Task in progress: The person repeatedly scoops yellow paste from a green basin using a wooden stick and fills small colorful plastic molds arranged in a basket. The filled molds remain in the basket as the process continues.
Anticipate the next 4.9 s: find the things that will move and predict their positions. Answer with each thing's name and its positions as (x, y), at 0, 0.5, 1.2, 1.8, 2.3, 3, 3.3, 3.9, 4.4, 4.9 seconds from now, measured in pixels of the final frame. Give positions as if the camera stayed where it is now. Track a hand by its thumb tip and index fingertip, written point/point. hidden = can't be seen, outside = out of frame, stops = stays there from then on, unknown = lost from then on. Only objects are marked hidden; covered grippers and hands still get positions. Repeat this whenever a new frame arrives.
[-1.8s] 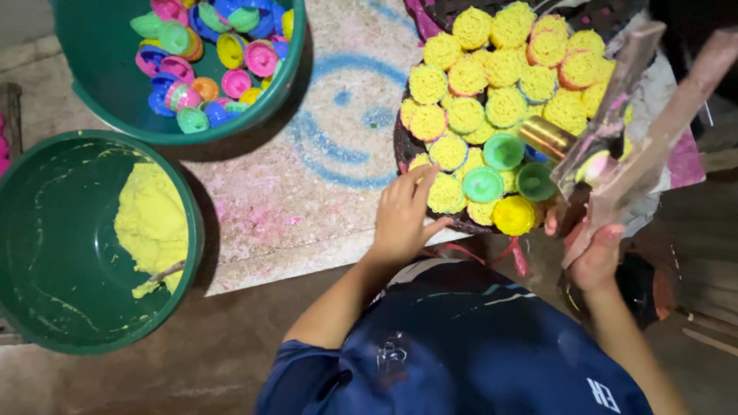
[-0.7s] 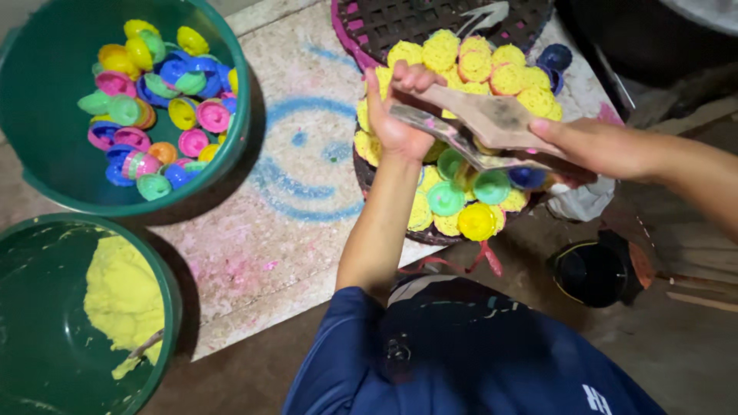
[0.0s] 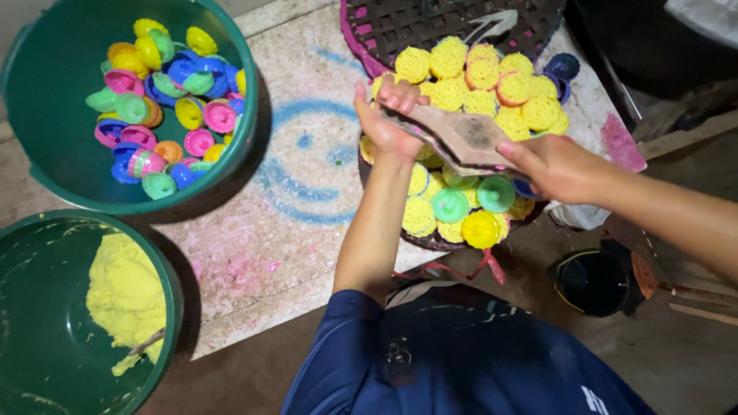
wooden hand press with brass barrel and plunger: (467, 141) (476, 134) (488, 116) (566, 110) (598, 129) (590, 139) (445, 310) outside outside outside
wooden scooping stick: (145, 345) (145, 345) (145, 345) (145, 345) (145, 345) (145, 345) (145, 345) (145, 345) (145, 345) (133, 364)
left hand: (358, 84)/(383, 101) (372, 78)/(393, 92) (378, 75)/(415, 72) (436, 183)/(438, 163) (443, 201)/(442, 191) (448, 196)/(457, 168) (452, 296)/(464, 273) outside outside outside
right hand: (505, 147)/(520, 179) (512, 136)/(531, 167) (531, 129)/(545, 159) (614, 146)/(568, 159) (632, 176)/(581, 179) (602, 198)/(572, 193) (511, 326)/(503, 267) outside outside (61, 345)/(70, 350)

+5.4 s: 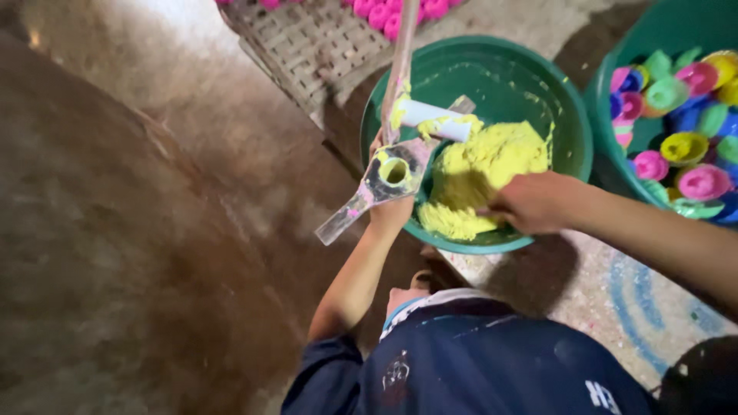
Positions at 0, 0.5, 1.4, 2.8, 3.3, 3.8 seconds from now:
wooden hand press with brass barrel and plunger: (395, 159) (489, 197) (449, 210) (454, 167) (456, 143) (652, 291)
wooden scooping stick: (484, 212) (557, 199) (564, 230) (497, 236) (488, 216) (474, 192)
left hand: (421, 159)/(408, 138) (496, 222)/(495, 166) (469, 223)/(470, 178) (470, 180)/(459, 146) (469, 164)/(449, 119) (578, 330)/(601, 310)
right hand: (495, 219)/(502, 217) (599, 222)/(588, 211) (668, 284)/(646, 265) (526, 262)/(522, 230) (527, 255)/(519, 228) outside

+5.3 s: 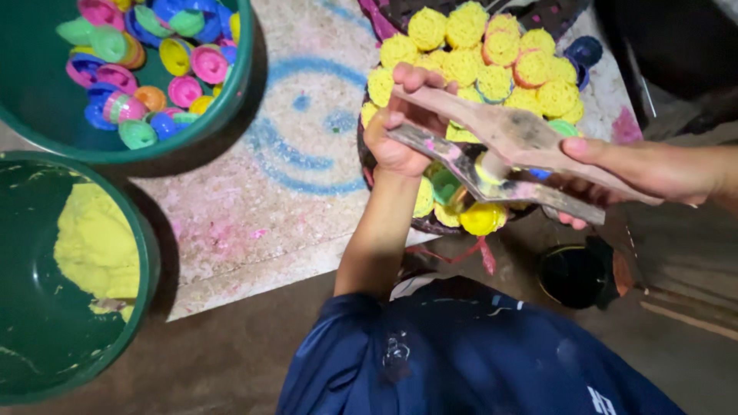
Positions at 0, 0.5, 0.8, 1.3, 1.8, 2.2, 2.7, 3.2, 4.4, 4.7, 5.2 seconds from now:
wooden hand press with brass barrel and plunger: (502, 150) (473, 150) (477, 159) (480, 150) (488, 140) (525, 132) (544, 164) (535, 154) (531, 148) (534, 145) (541, 143)
left hand: (396, 118)/(400, 81) (366, 107)/(374, 97) (370, 107)/(381, 98) (374, 95)/(386, 88) (380, 76)/(396, 69) (452, 160)/(452, 135) (435, 47)/(491, 57) (438, 65)/(456, 92) (440, 53)/(460, 77) (439, 57)/(469, 79) (463, 115)/(484, 132)
right hand: (569, 147)/(551, 193) (516, 161)/(541, 206) (517, 161)/(526, 212) (523, 158)/(537, 206) (533, 153)/(544, 193) (575, 161)/(556, 191) (594, 171)/(567, 218) (578, 169)/(582, 210) (575, 163)/(572, 189) (579, 171)/(582, 190) (594, 172)/(591, 197)

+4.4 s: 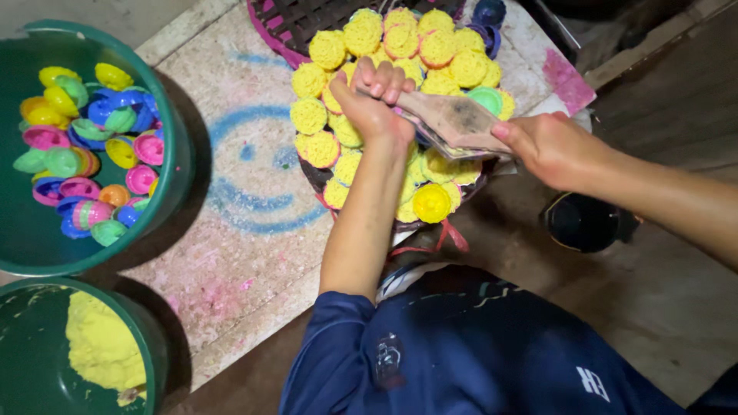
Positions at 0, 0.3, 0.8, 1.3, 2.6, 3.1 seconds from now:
wooden hand press with brass barrel and plunger: (455, 123) (457, 120) (465, 115) (459, 159) outside outside
left hand: (342, 68)/(368, 83) (342, 72)/(375, 82) (384, 116)/(418, 120) (451, 200)/(442, 146) outside outside
right hand: (497, 125)/(510, 147) (505, 130)/(519, 144) (521, 125)/(531, 147) (537, 197)/(542, 162) outside outside

